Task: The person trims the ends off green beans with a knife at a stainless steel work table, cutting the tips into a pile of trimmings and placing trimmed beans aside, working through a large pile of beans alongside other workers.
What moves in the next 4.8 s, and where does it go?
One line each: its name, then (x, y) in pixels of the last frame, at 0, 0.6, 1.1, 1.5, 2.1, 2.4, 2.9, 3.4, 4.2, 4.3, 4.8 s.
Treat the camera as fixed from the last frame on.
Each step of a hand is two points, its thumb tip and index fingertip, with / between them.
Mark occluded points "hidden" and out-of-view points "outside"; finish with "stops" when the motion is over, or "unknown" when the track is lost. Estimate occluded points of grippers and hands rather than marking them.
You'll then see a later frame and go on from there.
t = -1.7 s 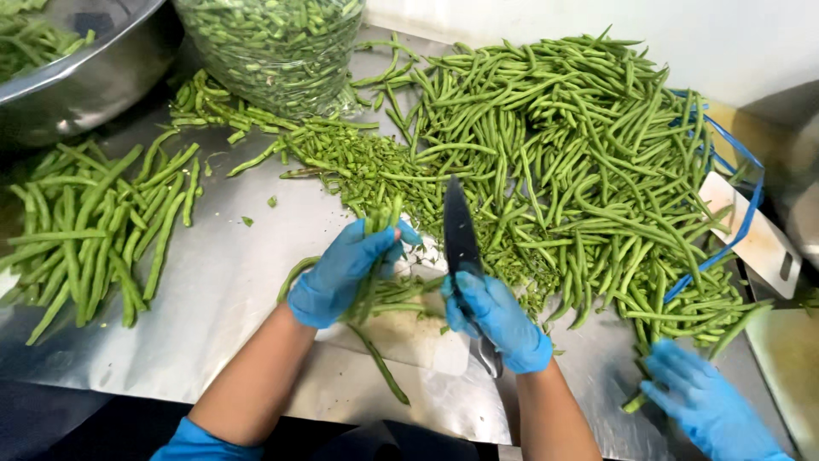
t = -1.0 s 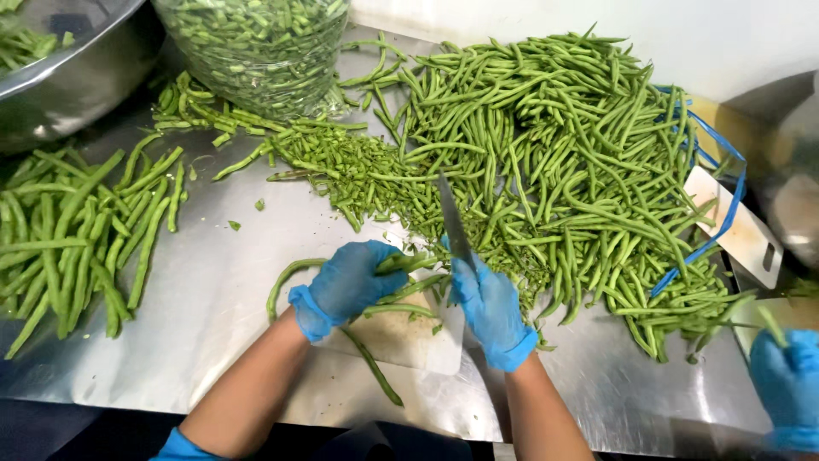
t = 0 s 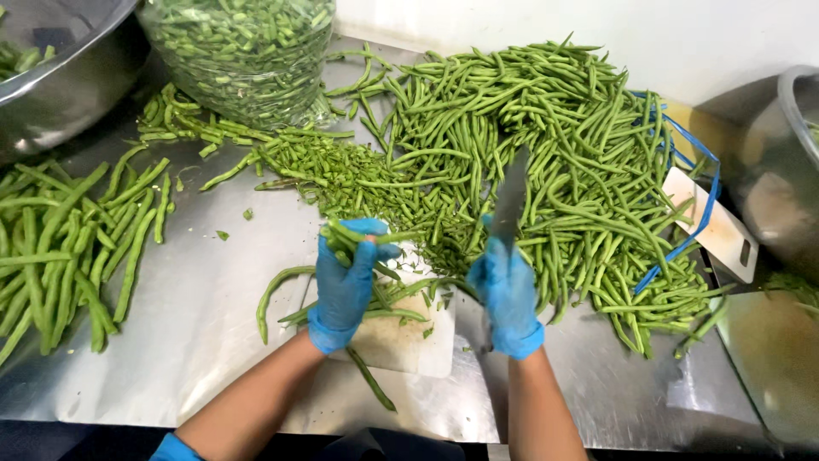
large kitchen knife: (502, 237) (450, 263) (507, 227) (502, 229) (462, 250) (460, 255) (450, 258) (580, 231) (449, 249) (444, 247) (442, 262)
handful of green beans: (356, 242) (406, 277) (121, 233) hidden hidden hidden hidden hidden hidden hidden hidden
curved green bean: (276, 278) (276, 278) (276, 278) (301, 276) (437, 263) (431, 266) (431, 281) (378, 220) (385, 229) (382, 230) (411, 261)
left hand: (368, 236)/(369, 227) (419, 264)/(421, 252) (171, 253)/(125, 221) (302, 276)/(302, 267) (413, 281)/(417, 262) (402, 281)/(410, 269) (409, 285)/(410, 277) (368, 233)/(371, 222) (384, 249)/(394, 232) (385, 247)/(393, 233) (410, 279)/(426, 265)
right hand: (492, 243)/(476, 251) (445, 273)/(435, 283) (500, 236)/(503, 234) (494, 239)/(505, 217) (459, 259)/(443, 278) (457, 258)/(440, 283) (450, 258)/(432, 293) (577, 225)/(556, 232) (446, 260)/(438, 255) (445, 257)/(439, 254) (442, 272)/(432, 296)

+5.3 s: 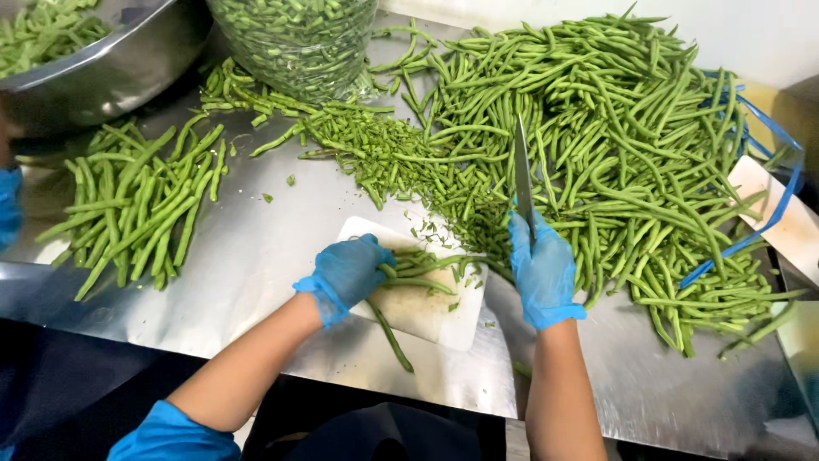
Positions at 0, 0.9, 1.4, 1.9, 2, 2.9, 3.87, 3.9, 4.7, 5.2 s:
large kitchen knife: (526, 211) (461, 234) (504, 214) (481, 229) (472, 233) (489, 253) (525, 224) (523, 223) (487, 235) (541, 217)
small bunch of green beans: (399, 269) (433, 246) (418, 215) (428, 232) (434, 238) (436, 252) (430, 264) (429, 264) (441, 251) (414, 236)
left hand: (380, 272)/(386, 265) (441, 253)/(441, 241) (426, 222)/(420, 209) (429, 228)/(425, 223) (437, 232)/(435, 226) (440, 235)/(451, 237) (415, 290)/(422, 277) (415, 288)/(422, 275) (438, 265)/(446, 245) (414, 238)/(414, 225)
right hand: (516, 220)/(523, 209) (462, 242)/(457, 226) (500, 226)/(500, 208) (478, 230)/(462, 251) (477, 235)/(461, 249) (458, 254)/(457, 255) (511, 225)/(521, 215) (512, 223)/(519, 213) (494, 238)/(471, 242) (547, 213)/(516, 232)

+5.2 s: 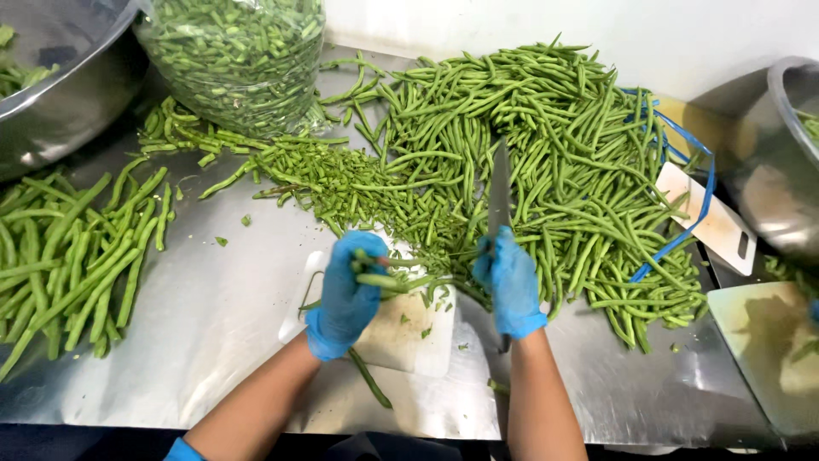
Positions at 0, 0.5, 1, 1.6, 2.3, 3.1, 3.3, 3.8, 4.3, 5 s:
large kitchen knife: (500, 234) (446, 251) (452, 249) (510, 232) (436, 255) (469, 241) (464, 245) (463, 246) (448, 266) (514, 230)
small bunch of green beans: (381, 271) (372, 272) (372, 270) (402, 271) (411, 276) (386, 268) (383, 272) (390, 273) (394, 267) (153, 215)
left hand: (381, 268)/(379, 255) (371, 264)/(363, 257) (373, 267)/(372, 254) (404, 274)/(416, 254) (418, 285)/(423, 263) (400, 255)/(404, 241) (396, 257)/(402, 238) (404, 264)/(413, 244) (407, 259)/(416, 250) (163, 227)/(141, 211)
right hand: (505, 230)/(478, 250) (455, 255)/(425, 248) (460, 249)/(432, 285) (509, 238)/(493, 240) (443, 265)/(439, 256) (477, 245)/(452, 235) (469, 242)/(436, 241) (468, 243)/(440, 272) (422, 278)/(425, 278) (491, 236)/(501, 232)

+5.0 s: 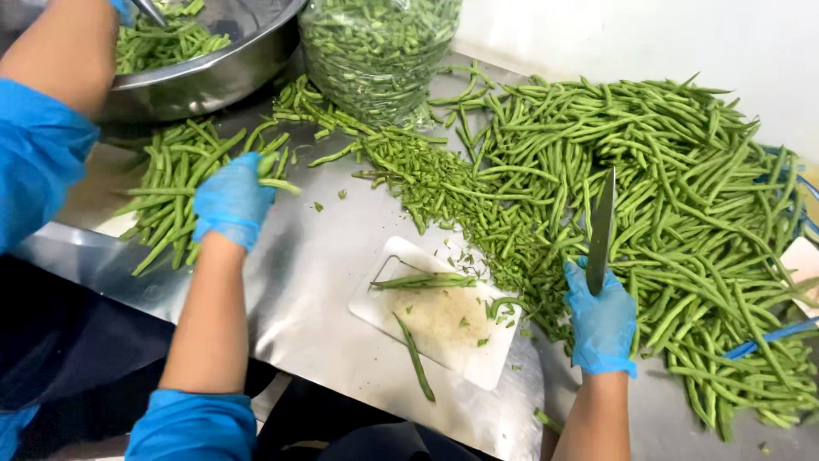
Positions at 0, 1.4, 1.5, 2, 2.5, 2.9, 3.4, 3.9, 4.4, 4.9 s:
large kitchen knife: (596, 266) (531, 265) (525, 265) (546, 269) (591, 265) (531, 268) (518, 269) (532, 277) (578, 260) (550, 269)
thin green bean: (435, 278) (488, 280) (487, 283) (504, 293) (464, 247) (484, 251) (495, 282) (499, 292) (306, 192) hidden
stringy green bean: (399, 283) (399, 283) (399, 283) (399, 283) (399, 283) (399, 283) (399, 283) (399, 283) (399, 283) (437, 279)
left hand: (271, 185)/(258, 168) (470, 290)/(484, 265) (469, 293)/(485, 267) (479, 296)/(495, 282) (470, 263)/(471, 250) (460, 270)/(469, 226) (480, 286)/(502, 270) (492, 299)/(507, 281) (308, 199)/(306, 177) (410, 280)/(416, 265)
right hand: (569, 266)/(580, 265) (532, 275)/(515, 265) (526, 273)/(507, 277) (550, 268)/(516, 291) (587, 269)/(572, 259) (530, 276)/(521, 274) (520, 275)/(502, 302) (536, 274)/(500, 297) (563, 260)/(557, 264) (536, 274)/(534, 274)

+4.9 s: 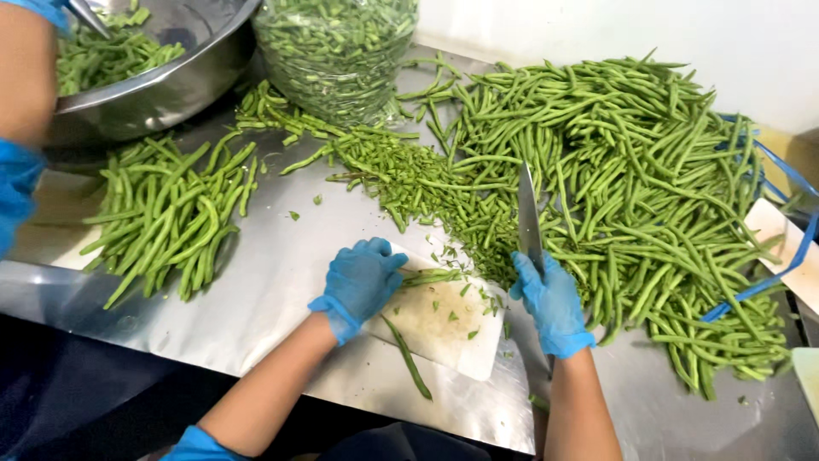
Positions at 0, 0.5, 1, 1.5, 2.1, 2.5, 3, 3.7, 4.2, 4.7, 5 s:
large kitchen knife: (532, 254) (503, 267) (494, 260) (498, 269) (513, 256) (525, 254) (500, 260) (492, 265) (548, 259) (504, 269) (507, 279)
long dark green bean: (408, 359) (408, 359) (408, 359) (408, 359) (408, 359) (439, 324) (466, 277) (449, 271) (436, 259) (443, 269) (444, 274)
stringy green bean: (422, 277) (467, 266) (477, 265) (485, 280) hidden hidden hidden hidden hidden hidden hidden
left hand: (396, 279)/(400, 263) (443, 278)/(445, 265) (458, 281)/(458, 274) (460, 295)/(474, 277) (449, 293)/(469, 262) (419, 330)/(418, 326) (439, 293)/(441, 285) (448, 294)/(449, 288) (447, 271)/(458, 262) (450, 281)/(456, 270) (460, 288)/(470, 284)
right hand: (519, 260)/(518, 260) (490, 275)/(498, 253) (492, 275)/(494, 255) (493, 274)/(482, 296) (507, 267)/(510, 256) (519, 262)/(522, 244) (499, 275)/(494, 256) (493, 278)/(491, 273) (543, 254)/(526, 273) (505, 266)/(485, 290) (511, 263)/(487, 296)

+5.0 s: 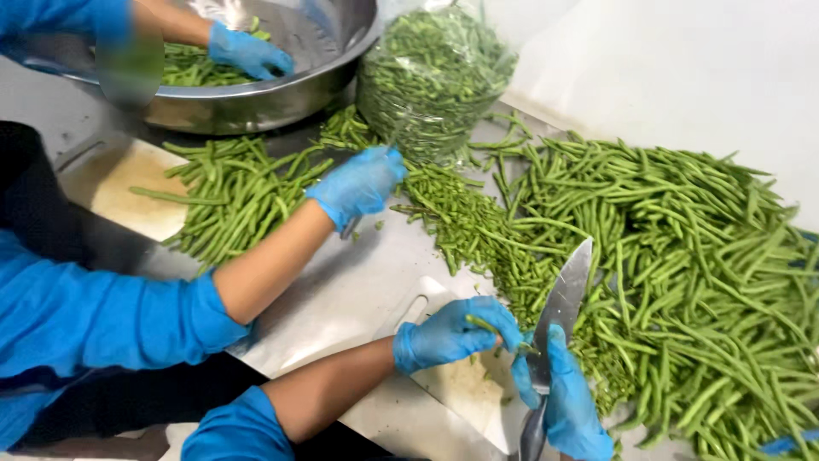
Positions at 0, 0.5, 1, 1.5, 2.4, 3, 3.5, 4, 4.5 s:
large kitchen knife: (546, 348) (535, 333) (576, 317) (584, 321) (581, 342) (546, 342) (564, 340) (550, 345) (578, 311)
long dark green bean: (493, 330) (494, 316) (337, 182) (300, 169) hidden hidden hidden hidden hidden
short green bean: (461, 308) (461, 308) (461, 308) (461, 308) (495, 310) (522, 352) (498, 320) (516, 328) hidden
left hand: (496, 346)/(507, 344) (502, 323)/(506, 285) (343, 207)/(338, 168) (306, 190)/(298, 141) (478, 306)/(483, 306) (503, 352)/(509, 346) (493, 326)/(493, 311) (515, 326)/(523, 284) (515, 346)/(545, 304)
right hand: (554, 333)/(521, 360) (539, 327)/(514, 333) (544, 296)/(524, 303) (547, 293)/(528, 299) (583, 341)/(563, 328) (543, 339)/(512, 353) (560, 332)/(530, 349) (549, 342)/(527, 363) (533, 296)/(517, 314)

